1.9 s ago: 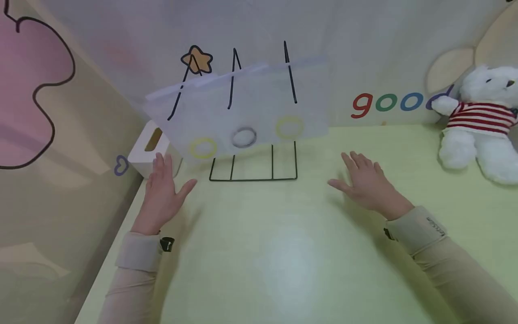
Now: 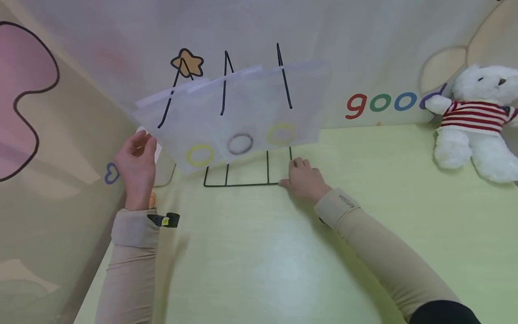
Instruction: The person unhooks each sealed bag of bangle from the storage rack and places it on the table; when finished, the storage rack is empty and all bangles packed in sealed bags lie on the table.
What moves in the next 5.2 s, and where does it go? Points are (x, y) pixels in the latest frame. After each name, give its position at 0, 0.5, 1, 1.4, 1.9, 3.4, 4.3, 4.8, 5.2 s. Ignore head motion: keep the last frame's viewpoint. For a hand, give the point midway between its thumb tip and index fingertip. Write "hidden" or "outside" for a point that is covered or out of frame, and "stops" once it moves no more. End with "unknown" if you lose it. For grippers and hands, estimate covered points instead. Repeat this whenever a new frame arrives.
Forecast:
clear zip bag with yellow bangle: (184, 128) (184, 128) (185, 128) (187, 129) (188, 130) (177, 156) (145, 206) (139, 223) (145, 222)
left hand: (161, 136) (157, 134) (158, 132) (159, 132) (163, 129) (145, 135) (96, 180) (101, 199) (105, 201)

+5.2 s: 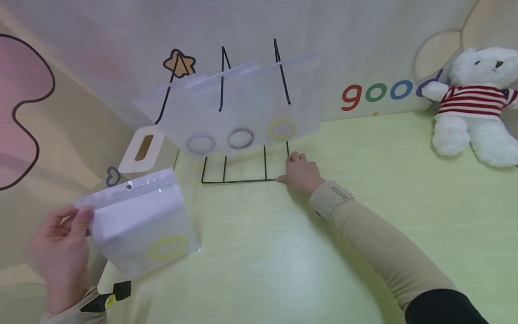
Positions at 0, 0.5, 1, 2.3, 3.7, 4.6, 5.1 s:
clear zip bag with yellow bangle: (142, 222) (159, 232) (176, 246) (185, 259) (190, 261) stops
left hand: (104, 204) (127, 199) (154, 205) (165, 211) (147, 170) (152, 132) (149, 124)

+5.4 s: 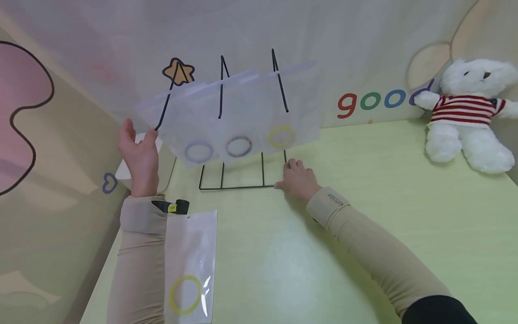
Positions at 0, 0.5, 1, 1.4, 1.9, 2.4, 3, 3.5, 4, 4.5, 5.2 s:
clear zip bag with purple bangle: (184, 123) (184, 123) (184, 123) (184, 123) (183, 124) (184, 121) (185, 123) (183, 123) (182, 127) (180, 136) (177, 141)
left hand: (151, 127) (153, 124) (155, 120) (157, 119) (157, 119) (167, 118) (167, 116) (167, 118) (163, 120) (158, 125) (155, 129)

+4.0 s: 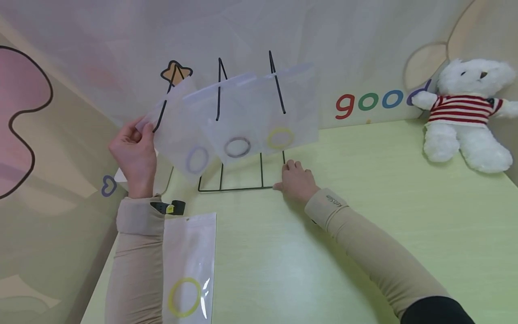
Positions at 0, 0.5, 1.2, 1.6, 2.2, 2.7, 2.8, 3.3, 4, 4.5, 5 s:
clear zip bag with purple bangle: (180, 129) (179, 138) (175, 144) (173, 147) (171, 151) (169, 156) (169, 157) (169, 162) (191, 192) (244, 246) (249, 250)
left hand: (161, 122) (156, 127) (153, 132) (151, 135) (149, 140) (145, 145) (145, 146) (138, 152) (153, 182) (202, 218) (219, 205)

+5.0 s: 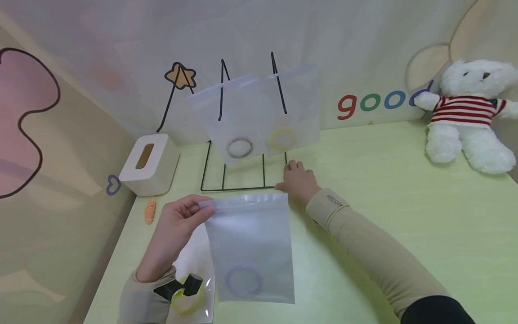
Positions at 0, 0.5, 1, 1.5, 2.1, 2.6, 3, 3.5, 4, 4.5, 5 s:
clear zip bag with purple bangle: (250, 248) (250, 247) (252, 256) (253, 259) stops
left hand: (221, 203) (229, 203) (233, 207) (233, 207) (230, 205) (228, 211) (232, 214) (231, 207) (214, 178) stops

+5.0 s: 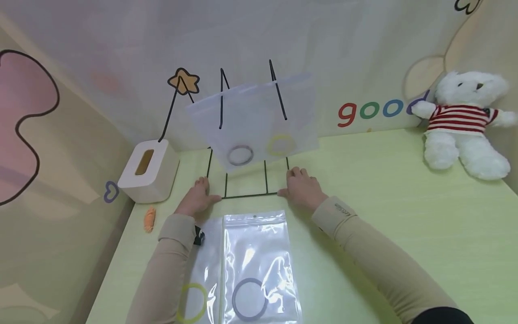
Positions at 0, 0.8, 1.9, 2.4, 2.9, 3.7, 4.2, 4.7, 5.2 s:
clear zip bag with yellow bangle: (282, 116) (282, 116) (282, 116) (282, 116) (282, 116) (283, 116) (283, 117) (290, 123) (293, 129)
right hand: (284, 180) (294, 182) (328, 121) (321, 100) (315, 90) (307, 86) (306, 93) stops

